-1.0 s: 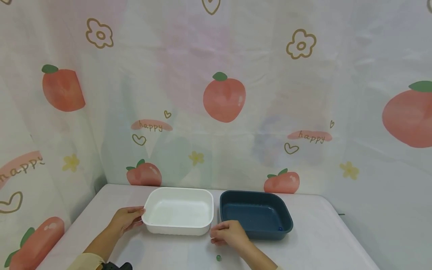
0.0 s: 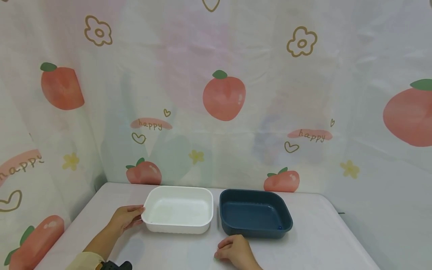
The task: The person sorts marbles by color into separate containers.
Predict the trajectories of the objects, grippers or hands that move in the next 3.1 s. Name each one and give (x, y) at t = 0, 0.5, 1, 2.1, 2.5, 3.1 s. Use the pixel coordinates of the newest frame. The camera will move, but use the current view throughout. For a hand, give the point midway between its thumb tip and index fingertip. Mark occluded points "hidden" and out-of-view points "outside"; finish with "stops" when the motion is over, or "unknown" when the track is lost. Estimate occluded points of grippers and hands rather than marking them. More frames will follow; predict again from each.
green glass marble: (217, 256) (216, 255) (215, 251) (205, 212) (203, 214) (184, 214)
right hand: (224, 250) (224, 251) (224, 247) (215, 209) stops

